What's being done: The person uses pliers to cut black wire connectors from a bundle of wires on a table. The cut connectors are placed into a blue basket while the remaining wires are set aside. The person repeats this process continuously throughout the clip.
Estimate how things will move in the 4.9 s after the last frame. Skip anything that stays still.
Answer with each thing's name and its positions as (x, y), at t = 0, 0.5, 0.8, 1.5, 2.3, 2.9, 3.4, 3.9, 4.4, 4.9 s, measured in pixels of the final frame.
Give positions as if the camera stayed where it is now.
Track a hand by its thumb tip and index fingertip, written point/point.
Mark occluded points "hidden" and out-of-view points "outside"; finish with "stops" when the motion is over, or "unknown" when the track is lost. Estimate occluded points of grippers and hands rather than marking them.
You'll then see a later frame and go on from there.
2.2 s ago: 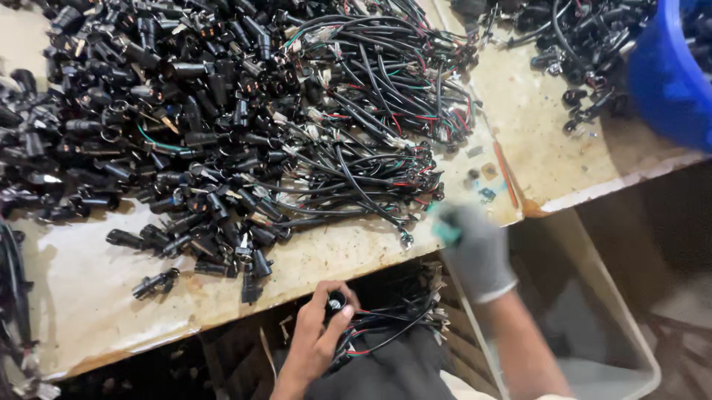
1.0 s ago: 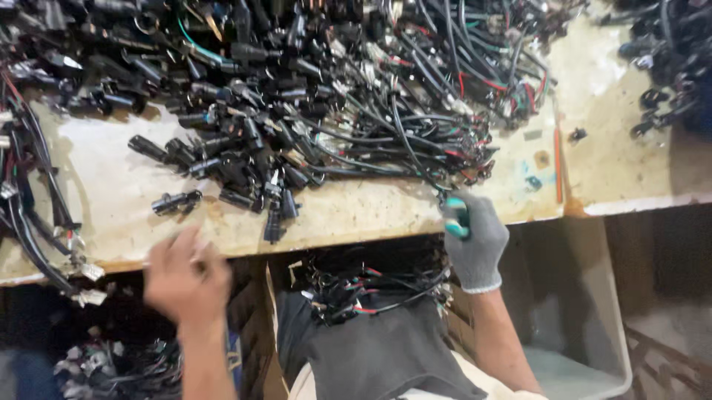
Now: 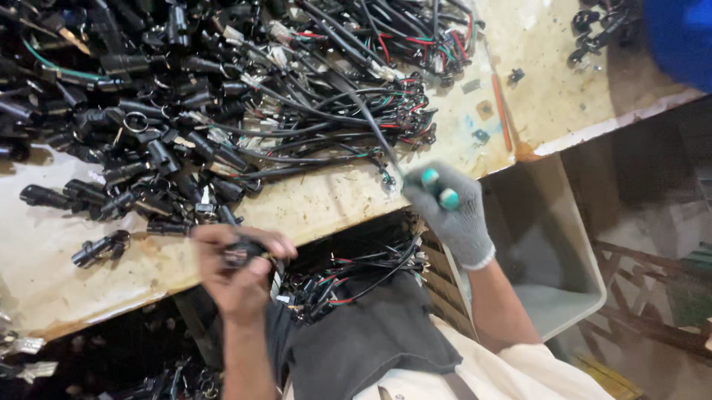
teal-handled pliers: (436, 189) (448, 198) (401, 205) (399, 201) (409, 243) (406, 193) (391, 204) (384, 205) (426, 209) (356, 191)
black ignition lock barrel: (241, 254) (283, 266) (302, 266) (314, 258) (331, 274) (351, 283) hidden hidden hidden hidden
black cable with connector: (368, 117) (345, 143) (346, 144) (327, 161) (295, 221) (313, 237) (378, 289) (378, 289) (378, 289) hidden
left hand: (263, 259)/(234, 239) (293, 261)/(300, 257) (310, 261)/(315, 256) (316, 261)/(320, 240) (334, 271)/(341, 256) (364, 299)/(352, 244) (224, 211)/(234, 180) (245, 196)/(245, 172) (295, 257)/(314, 235) (306, 271)/(308, 244)
right hand: (404, 188)/(403, 180) (434, 192)/(441, 179) (391, 206)/(394, 187) (391, 208)/(397, 191) (359, 246)/(363, 241) (387, 216)/(382, 216) (388, 201)/(394, 190) (386, 204)/(388, 189) (425, 203)/(418, 184) (359, 195)/(360, 178)

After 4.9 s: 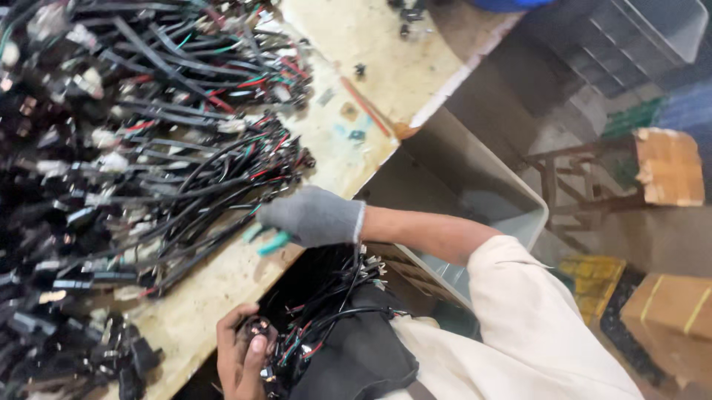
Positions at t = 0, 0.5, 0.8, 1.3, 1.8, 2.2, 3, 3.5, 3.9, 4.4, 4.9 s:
teal-handled pliers: (268, 236) (287, 300) (344, 250) (319, 219) (279, 219) (273, 252) (249, 222) (279, 354) (281, 319) (332, 250) (262, 236)
black ignition lock barrel: (257, 331) (267, 331) (274, 333) (255, 337) (289, 341) hidden hidden hidden hidden hidden hidden
black cable with connector: hidden (233, 277) (233, 280) (232, 282) (337, 312) hidden hidden hidden hidden hidden hidden
black ignition lock barrel: hidden hidden hidden hidden hidden (145, 367) (291, 330) (263, 332) (272, 330) (276, 327) (288, 330)
black cable with connector: hidden (204, 251) (204, 251) (204, 251) (204, 251) (207, 250) (163, 238) (186, 288) (188, 284) (201, 282) (204, 279)
left hand: (261, 336)/(253, 308) (268, 328)/(268, 311) (265, 333)/(266, 312) (241, 339)/(260, 310) (305, 336)/(296, 315) (155, 348)/(124, 350) (299, 341)/(298, 314) (270, 332)/(263, 308) (283, 328)/(272, 304) (287, 329)/(274, 309) (304, 321)/(289, 312)
right hand: (273, 237)/(265, 222) (283, 334)/(271, 322) (298, 290)/(289, 281) (281, 230)/(283, 225) (288, 217)/(263, 198) (280, 243)/(271, 233) (264, 227)/(255, 206) (284, 349)/(270, 333) (277, 338)/(275, 321) (303, 275)/(302, 272) (261, 270)/(259, 269)

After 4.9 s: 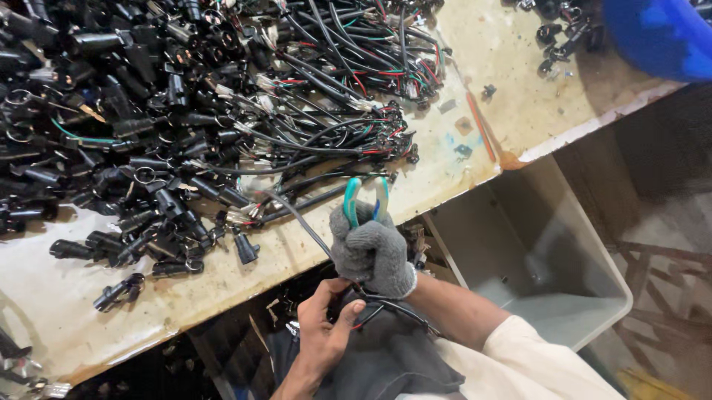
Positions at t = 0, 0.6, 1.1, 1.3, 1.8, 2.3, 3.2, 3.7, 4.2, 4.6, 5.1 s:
teal-handled pliers: (365, 208) (417, 192) (353, 227) (363, 213) (402, 214) (370, 218) (360, 313) (372, 277) (375, 308) (359, 300) (464, 227)
black cable with connector: (305, 226) (339, 218) hidden hidden hidden hidden hidden hidden hidden hidden hidden
black ignition lock barrel: hidden hidden hidden hidden (157, 185) (338, 303) (325, 299) (333, 294) (343, 295) (341, 289) (338, 291)
black cable with connector: hidden hidden (287, 185) (292, 183) (311, 186) (312, 171) (314, 220) (336, 329) (294, 321) (287, 324) (299, 309)
left hand: (361, 301)/(350, 287) (371, 321)/(366, 270) (297, 288)/(302, 274) (225, 186)/(205, 164) (169, 197)/(144, 173) (350, 298)/(352, 292) (325, 296)/(344, 281) (343, 284)/(341, 268) (346, 275)/(357, 266) (347, 278)/(352, 268) (338, 282)/(346, 268)
right hand: (354, 237)/(351, 235) (385, 200)/(386, 188) (366, 211)/(355, 188) (367, 202)/(365, 185) (402, 201)/(403, 186) (371, 213)/(383, 202) (355, 305)/(342, 289) (350, 276)/(351, 269) (360, 298)/(348, 283) (366, 295)/(343, 277) (449, 227)/(415, 223)

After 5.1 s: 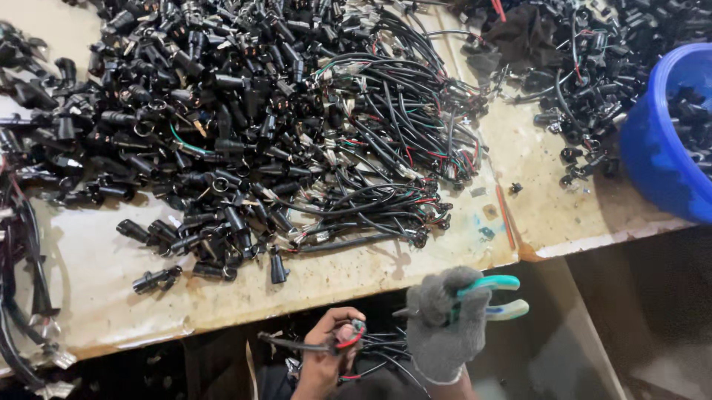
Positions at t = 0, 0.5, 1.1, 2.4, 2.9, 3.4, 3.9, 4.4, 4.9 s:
teal-handled pliers: (484, 299) (430, 250) (399, 254) (358, 288) (384, 288) (388, 263) (361, 328) (375, 302) (422, 270)
black ignition lock barrel: (346, 338) (370, 338) hidden hidden hidden hidden hidden hidden hidden
black cable with connector: (305, 346) (325, 362) hidden hidden hidden hidden hidden hidden hidden
black ignition lock barrel: hidden hidden hidden (297, 313) (299, 306) (342, 304) (343, 315) (339, 303) (348, 311)
left hand: (349, 329)/(358, 317) (382, 338)/(378, 320) (223, 251)/(198, 239) (295, 335)/(294, 304) (313, 303)/(318, 307) (344, 303)/(352, 297) (354, 311)/(362, 307) (345, 306)/(351, 297) (345, 311)/(351, 301)
right hand: (471, 296)/(440, 285) (429, 258)/(408, 268) (394, 252)/(392, 238) (374, 281)/(373, 268) (390, 288)/(385, 266) (390, 265)/(392, 257) (361, 327)/(352, 304) (355, 303)/(350, 291) (387, 279)/(387, 272)

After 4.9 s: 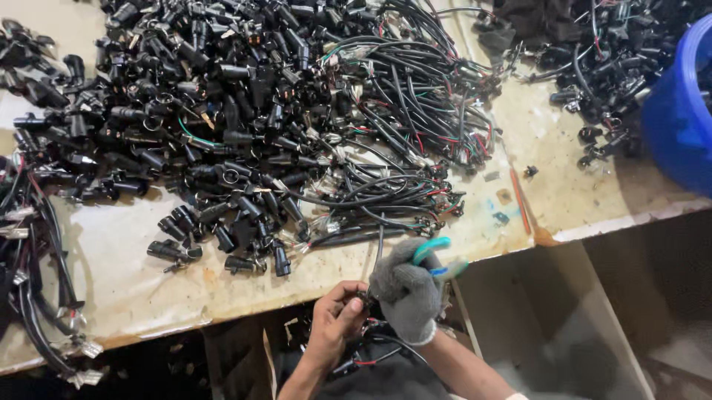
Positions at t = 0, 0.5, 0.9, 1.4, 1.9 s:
teal-handled pliers: (436, 259) (460, 246) (372, 215) (378, 253) (390, 252)
black ignition lock barrel: (362, 300) (327, 302) hidden hidden hidden
black cable with connector: (378, 250) (356, 253) hidden hidden hidden
left hand: (359, 300)/(364, 290) (330, 286)/(347, 279) (384, 350)/(394, 315) (290, 253)/(271, 234) (282, 269)/(265, 249)
right hand: (401, 268)/(401, 261) (416, 243)/(415, 238) (380, 222)/(382, 197) (391, 256)/(393, 246) (386, 252)/(395, 229)

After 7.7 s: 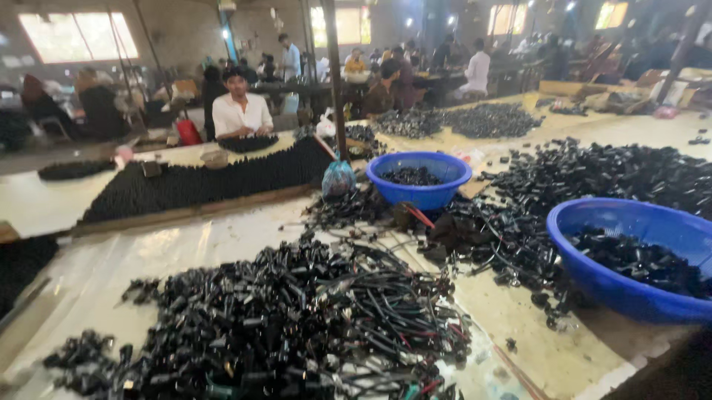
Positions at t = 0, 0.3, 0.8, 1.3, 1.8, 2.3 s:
left hand: (358, 368)/(339, 349) outside outside outside outside outside
right hand: (383, 384)/(374, 363) outside outside/(396, 388) outside/(388, 396) outside outside

